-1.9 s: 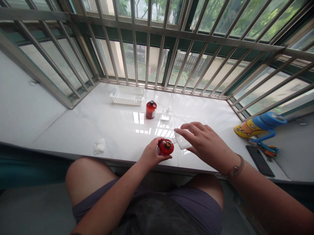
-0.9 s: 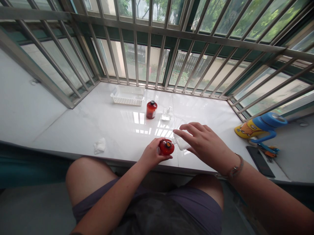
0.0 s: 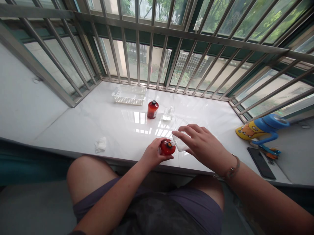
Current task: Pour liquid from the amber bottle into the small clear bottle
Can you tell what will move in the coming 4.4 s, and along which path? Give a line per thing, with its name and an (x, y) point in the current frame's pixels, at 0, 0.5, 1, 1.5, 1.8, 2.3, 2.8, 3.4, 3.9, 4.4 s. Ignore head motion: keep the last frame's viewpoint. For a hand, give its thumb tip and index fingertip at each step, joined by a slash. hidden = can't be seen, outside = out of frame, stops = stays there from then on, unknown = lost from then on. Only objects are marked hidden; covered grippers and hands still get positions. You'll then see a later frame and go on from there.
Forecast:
clear square glass bottle: (182, 142) (182, 142) (189, 140) stops
left hand: (173, 159)/(168, 140) (174, 159)/(169, 141) (175, 159)/(170, 138) (176, 160)/(171, 139) (177, 160)/(172, 139) (179, 161)/(173, 139) stops
right hand: (186, 145)/(174, 134) (183, 149)/(175, 134) (191, 147)/(181, 131) (193, 148)/(181, 133) (193, 147)/(180, 133) (194, 147)/(182, 133) (196, 146)/(182, 133) (196, 146)/(182, 134) (196, 143)/(181, 134) (196, 142)/(180, 134)

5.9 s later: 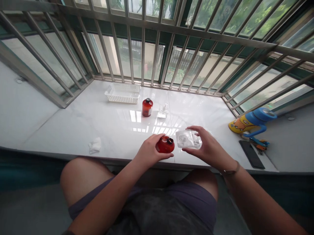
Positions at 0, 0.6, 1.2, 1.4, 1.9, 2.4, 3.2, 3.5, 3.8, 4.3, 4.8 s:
amber bottle: (165, 145) (126, 140) (116, 129) (129, 124) (143, 123) stops
clear square glass bottle: (188, 139) (224, 156) (222, 152) stops
crumpled white tissue: (95, 146) (95, 146) (95, 146) (95, 146) (95, 146) (109, 147) (133, 150) (134, 148) (138, 146) (137, 141) (155, 139)
left hand: (173, 156)/(167, 136) (134, 144)/(124, 130) (123, 130)/(112, 120) (136, 125)/(126, 116) (150, 125)/(141, 116) (108, 141)/(103, 139) (134, 151)/(134, 149) (132, 148)/(136, 147) (137, 146)/(139, 144) (134, 141)/(136, 140) (152, 143)/(156, 142)
right hand: (184, 147)/(187, 129) (218, 155)/(230, 153) (222, 152)/(237, 150) (231, 156)/(244, 152) (220, 161)/(228, 151) (204, 159)/(210, 152) (177, 168)/(176, 163) (176, 170)/(174, 166) (177, 171)/(175, 167) (177, 172)/(175, 169) (176, 173)/(173, 170)

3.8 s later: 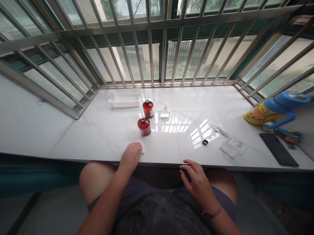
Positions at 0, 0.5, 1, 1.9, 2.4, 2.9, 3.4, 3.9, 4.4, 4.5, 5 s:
crumpled white tissue: (142, 149) (141, 144) (159, 140) (184, 155) (176, 156) (170, 155) (146, 157) (174, 138) (183, 133) (178, 136) (132, 156)
left hand: (141, 148)/(143, 146) (139, 144)/(141, 143) (156, 145)/(160, 143) (180, 158)/(182, 159) (134, 149)/(133, 151) (120, 145)/(117, 153) (120, 145)/(117, 154) (119, 145)/(117, 154) (117, 146)/(116, 155) (116, 146)/(116, 154) (105, 165)/(105, 169)
right hand: (183, 172)/(181, 168) (182, 174)/(181, 171) (181, 175)/(178, 172) (187, 173)/(184, 171) (179, 157)/(179, 154) (174, 156)/(171, 153) (149, 158)/(147, 156) (176, 138)/(174, 137) (187, 132)/(184, 133) (183, 135)/(180, 136) (137, 154)/(135, 155)

